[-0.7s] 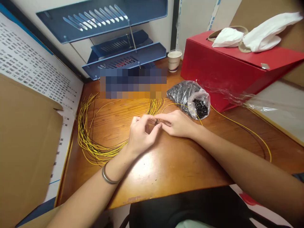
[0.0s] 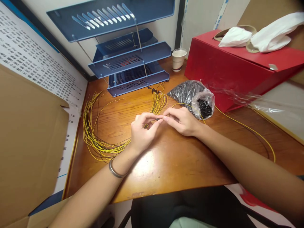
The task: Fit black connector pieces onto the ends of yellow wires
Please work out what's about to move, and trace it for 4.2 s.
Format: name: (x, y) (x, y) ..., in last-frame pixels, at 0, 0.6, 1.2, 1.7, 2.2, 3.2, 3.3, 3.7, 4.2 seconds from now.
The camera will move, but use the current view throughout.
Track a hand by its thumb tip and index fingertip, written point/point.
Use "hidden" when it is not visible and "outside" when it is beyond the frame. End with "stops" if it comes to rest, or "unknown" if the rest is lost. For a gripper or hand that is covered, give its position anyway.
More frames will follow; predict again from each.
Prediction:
yellow wire: (269, 146) (273, 147) (270, 146) (267, 146) (266, 147) (262, 145) stops
right hand: (164, 119)/(163, 120) (164, 115)/(166, 116) (163, 116)/(164, 116) (164, 118)/(164, 119) (164, 118)/(165, 114) (162, 113)/(165, 119) (162, 113)/(165, 119) (164, 115)/(165, 118) (165, 117)/(166, 119)

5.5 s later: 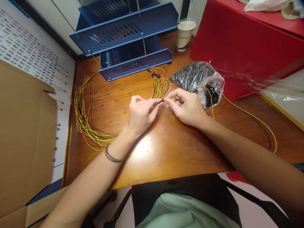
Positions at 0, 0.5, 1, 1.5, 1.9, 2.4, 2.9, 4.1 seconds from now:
yellow wire: (274, 136) (271, 136) (270, 135) (270, 135) (268, 135) (270, 133) (273, 134) (274, 133)

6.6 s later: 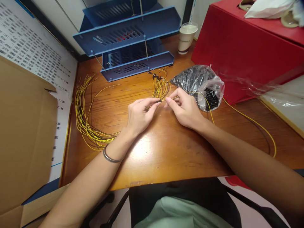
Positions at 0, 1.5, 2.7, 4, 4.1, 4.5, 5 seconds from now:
small black connector: (160, 101) (161, 103) (158, 108) (161, 104) stops
yellow wire: (272, 139) (280, 137) (132, 97) (106, 93) (106, 93) (102, 96) (104, 99)
thin black wire: hidden hidden hidden (84, 114) (85, 114) (108, 126) (115, 122)
left hand: (159, 104)/(160, 101) (160, 100)/(153, 116) (99, 74)/(106, 87) (131, 84)/(135, 94) (137, 87)/(141, 94) (142, 90)/(143, 100) (159, 102)/(155, 106)
right hand: (165, 100)/(167, 103) (162, 104)/(163, 105) (159, 109)/(166, 98) (163, 106)/(161, 105) (163, 107)/(160, 104) (162, 105)/(182, 78) (156, 110)/(164, 106)

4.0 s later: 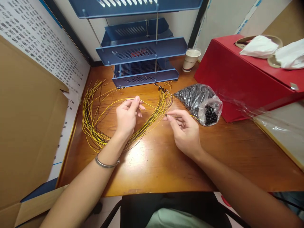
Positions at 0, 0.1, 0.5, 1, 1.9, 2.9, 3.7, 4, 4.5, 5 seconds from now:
yellow wire: (119, 101) (119, 101) (115, 103) (116, 106) (117, 118) (118, 124) (119, 124) (119, 124) (120, 122) (113, 136)
thin black wire: (97, 117) (98, 117) (116, 130) (123, 128) (121, 131) stops
left hand: (142, 96)/(143, 104) (148, 98)/(149, 104) (151, 102)/(150, 109) (166, 114)/(161, 117) (166, 116)/(165, 117) (165, 118)/(165, 117) (163, 116)/(164, 116) (163, 115)/(165, 115) (164, 113)/(161, 114) (166, 117)/(160, 128)
right hand: (168, 118)/(166, 116) (167, 118)/(165, 116) (167, 117)/(187, 95) (162, 120)/(169, 117) (168, 116)/(169, 117) (168, 113)/(168, 120) (165, 118)/(167, 117) (164, 118)/(167, 116) (165, 118)/(167, 115) (162, 121)/(163, 120)

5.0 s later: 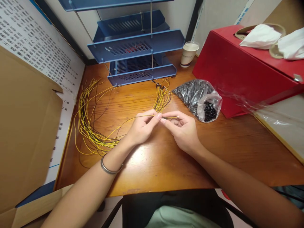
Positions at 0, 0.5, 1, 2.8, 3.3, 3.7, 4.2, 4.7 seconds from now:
small black connector: (164, 118) (165, 116) (164, 117) hidden (154, 150) (158, 130) (163, 90) (174, 91)
yellow wire: (108, 136) (104, 137) (104, 140) (107, 147) (106, 160) (111, 156) (104, 148) (104, 148)
thin black wire: (117, 132) (114, 131) (114, 131) (122, 171) (118, 159) (113, 154) (104, 147) (103, 147)
left hand: (164, 115)/(158, 126) (160, 109)/(154, 125) (162, 111)/(157, 123) (41, 40)/(36, 58) (117, 95)/(118, 94) (102, 95)/(97, 97) (143, 124)/(140, 125) (151, 125)/(143, 125)
right hand: (160, 120)/(161, 118) (161, 119)/(162, 117) (161, 119)/(162, 118) outside/(190, 221) (153, 150)/(152, 152) (158, 127)/(152, 126) (164, 90)/(163, 90) (176, 91)/(172, 92)

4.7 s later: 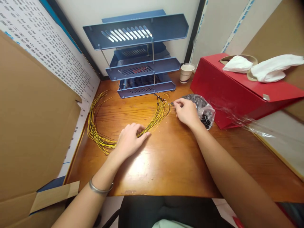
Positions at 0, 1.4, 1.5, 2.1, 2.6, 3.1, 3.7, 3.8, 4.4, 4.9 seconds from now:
yellow wire: hidden (167, 116) (168, 116) (167, 117) (167, 121) (164, 125) (160, 123) (158, 123) (164, 120) (170, 124)
left hand: (150, 133)/(144, 132) (157, 124)/(153, 122) (157, 124)/(153, 122) (160, 125)/(153, 121) (158, 124)/(153, 121) (157, 125)/(153, 121) (158, 121)/(159, 129) (157, 120)/(159, 128) (164, 125)/(162, 124) (165, 126)/(159, 131)
right hand: (174, 103)/(171, 104) (174, 110)/(174, 112) (175, 111)/(174, 113) (172, 111)/(175, 110) (175, 113)/(172, 114) (164, 114)/(164, 116) (162, 123)/(161, 125) (161, 124)/(160, 122) (163, 115)/(167, 126) (192, 104)/(184, 118)

